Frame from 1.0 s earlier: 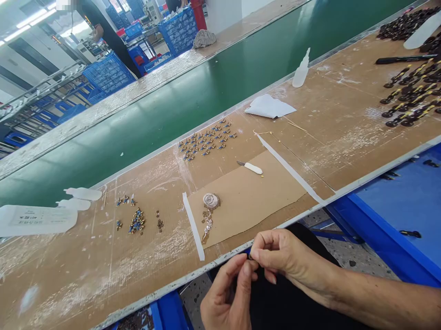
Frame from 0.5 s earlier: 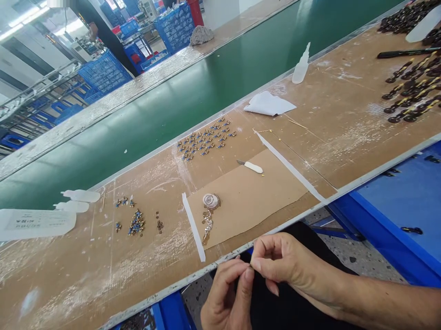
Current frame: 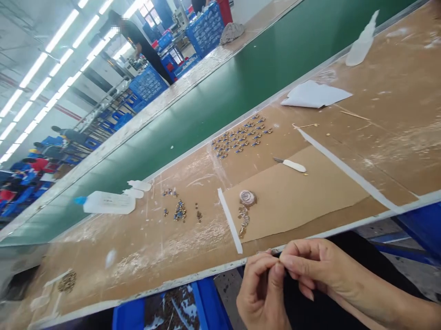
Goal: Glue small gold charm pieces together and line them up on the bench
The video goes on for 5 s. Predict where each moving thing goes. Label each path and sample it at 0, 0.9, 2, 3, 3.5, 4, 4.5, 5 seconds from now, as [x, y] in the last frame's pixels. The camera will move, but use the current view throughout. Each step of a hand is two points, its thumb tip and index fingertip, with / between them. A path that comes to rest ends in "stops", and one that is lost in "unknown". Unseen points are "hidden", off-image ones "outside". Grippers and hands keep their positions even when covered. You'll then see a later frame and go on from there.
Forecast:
small gold charm: hidden hidden hidden [217, 203] [241, 187] [242, 184] [244, 183] [230, 193]
left hand: [279, 267]/[278, 270] [213, 221]/[215, 225] [164, 207]/[163, 211] [217, 206]/[209, 207] [243, 189]/[234, 193] [246, 185]/[236, 190] [247, 185]/[240, 190] [232, 193]/[224, 198]
right hand: [280, 259]/[288, 277] [293, 161]/[285, 158] [286, 165]/[282, 162] [294, 161]/[284, 162] [296, 162]/[285, 160] [297, 161]/[287, 159] [299, 161]/[288, 158] [301, 160]/[290, 159]

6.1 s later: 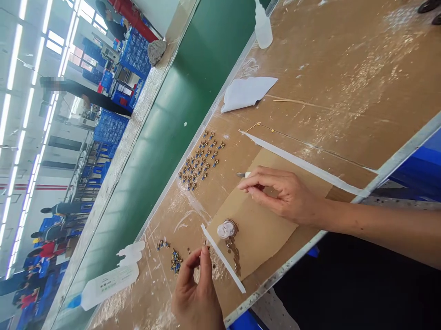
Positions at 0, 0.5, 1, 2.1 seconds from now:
small gold charm: [206, 243] [211, 258] [215, 269] [214, 269]
right hand: [252, 189]/[241, 193] [248, 200]/[240, 202] [249, 197]/[240, 200] [249, 195]/[240, 199]

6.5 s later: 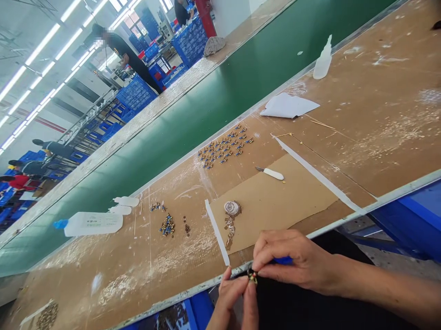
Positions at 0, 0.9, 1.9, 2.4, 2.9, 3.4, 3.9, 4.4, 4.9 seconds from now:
small gold charm: [252, 276] hidden [208, 272] [221, 281] [220, 296] [227, 277] [228, 274] [221, 274] [220, 277]
right hand: [262, 274]/[256, 275] [265, 203]/[258, 206] [251, 235]/[239, 237] [231, 285]/[214, 283] [233, 293]/[213, 293] [234, 282]/[226, 288] [235, 279]/[229, 285] [233, 281]/[225, 288] [232, 280]/[220, 286]

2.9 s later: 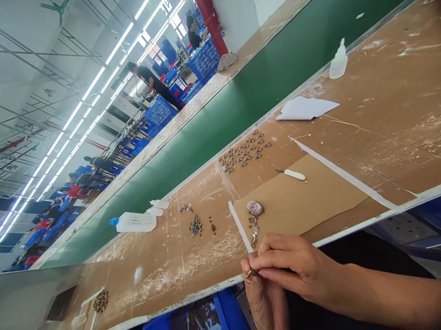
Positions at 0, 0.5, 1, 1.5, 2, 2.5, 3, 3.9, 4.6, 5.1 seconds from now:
small gold charm: [252, 273] [255, 264] [256, 262] [249, 264] [248, 266] [245, 261] [247, 265] [260, 258] [268, 261] hidden
right hand: [263, 271]/[246, 271] [263, 265]/[256, 270] [264, 263]/[259, 270] [262, 264]/[255, 270] [261, 263]/[250, 268] [263, 265]/[255, 273] [265, 266]/[257, 276] [265, 253]/[257, 255] [276, 256]/[269, 260] [286, 177]/[275, 179]

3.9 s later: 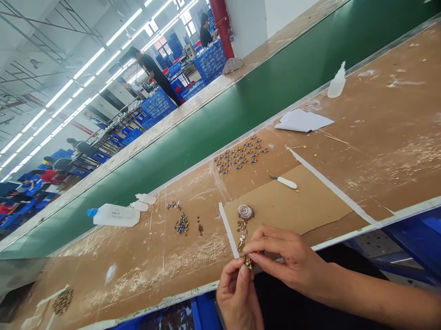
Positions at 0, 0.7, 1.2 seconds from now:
small gold charm: [248, 262] [256, 266] hidden
left hand: [244, 270]/[238, 265] [254, 275]/[250, 274] unknown
right hand: [255, 258]/[246, 259] [266, 262]/[258, 265] [283, 182]/[272, 184]

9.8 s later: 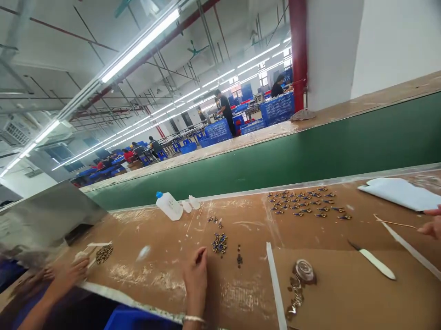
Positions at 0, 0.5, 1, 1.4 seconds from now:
left hand: [207, 251]/[209, 251] [213, 240]/[215, 239] [218, 225]/[226, 226] [228, 228]/[229, 229]

